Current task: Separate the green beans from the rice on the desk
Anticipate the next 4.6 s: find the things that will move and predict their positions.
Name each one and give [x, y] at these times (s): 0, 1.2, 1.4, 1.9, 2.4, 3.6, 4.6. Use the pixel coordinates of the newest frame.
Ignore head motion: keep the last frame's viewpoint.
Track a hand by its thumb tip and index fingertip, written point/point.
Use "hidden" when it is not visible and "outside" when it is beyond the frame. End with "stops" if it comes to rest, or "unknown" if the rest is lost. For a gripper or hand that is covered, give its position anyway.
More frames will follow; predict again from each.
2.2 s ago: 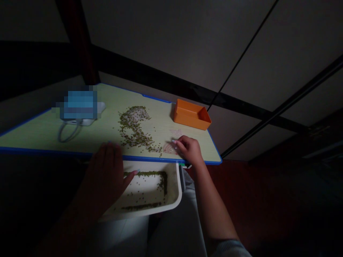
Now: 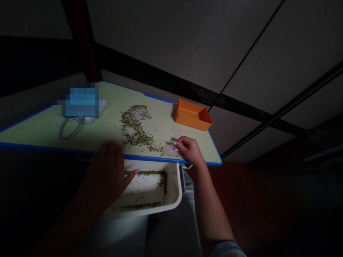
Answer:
translucent pink plastic scraper: [170, 151] [168, 149] [168, 150] [164, 151] [165, 152] [173, 143] [170, 148]
right hand: [173, 143]/[177, 148] [172, 142]/[175, 147] [172, 142]/[175, 147] [168, 143]/[171, 148] [168, 144]/[173, 148] [180, 136]/[183, 143] [174, 140]/[178, 147]

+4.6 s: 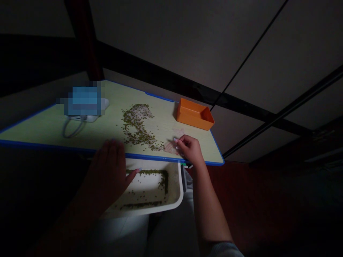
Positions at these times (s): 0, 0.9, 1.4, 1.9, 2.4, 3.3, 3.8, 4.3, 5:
translucent pink plastic scraper: [171, 148] [172, 145] [171, 144] [169, 143] [172, 139] [183, 136] [182, 133] [173, 134] [154, 119]
right hand: [175, 140]/[179, 146] [176, 138]/[180, 145] [177, 136]/[180, 143] [176, 136]/[178, 143] [179, 134]/[181, 139] [189, 132]/[192, 137] [188, 128]/[189, 134] [179, 129]/[182, 135] [159, 114]/[162, 116]

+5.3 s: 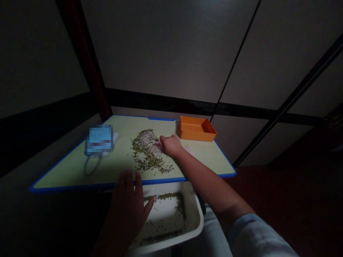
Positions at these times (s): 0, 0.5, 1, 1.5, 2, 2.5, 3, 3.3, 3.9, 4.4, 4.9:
translucent pink plastic scraper: [156, 148] [163, 157] [169, 161] [181, 159] [185, 161] [186, 158] [179, 157] [179, 161] [184, 163] [183, 162] [179, 161]
right hand: [157, 143]/[162, 142] [162, 152]/[166, 151] [171, 154]/[174, 157] [186, 152]/[188, 156] [188, 154]/[190, 159] [190, 151]/[192, 156] [183, 151]/[186, 154] [182, 154]/[184, 157] [187, 156]/[190, 160] [186, 154]/[189, 159] [182, 153]/[185, 156]

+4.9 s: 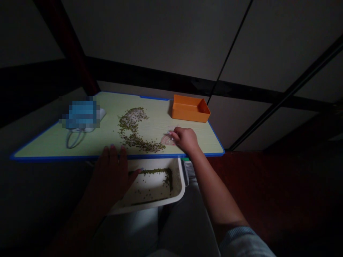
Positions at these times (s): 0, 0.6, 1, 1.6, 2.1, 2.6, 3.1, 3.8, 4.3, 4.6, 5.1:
translucent pink plastic scraper: [167, 140] [170, 143] [171, 144] [172, 147] [172, 148] [172, 147] [172, 148] [172, 145] [172, 146] [171, 146] [169, 146]
right hand: [170, 133]/[174, 136] [172, 136]/[174, 139] [172, 137]/[176, 141] [171, 140]/[176, 143] [171, 141]/[176, 144] [171, 141]/[178, 145] [171, 140]/[178, 145] [173, 137]/[179, 142] [171, 139]/[178, 143] stops

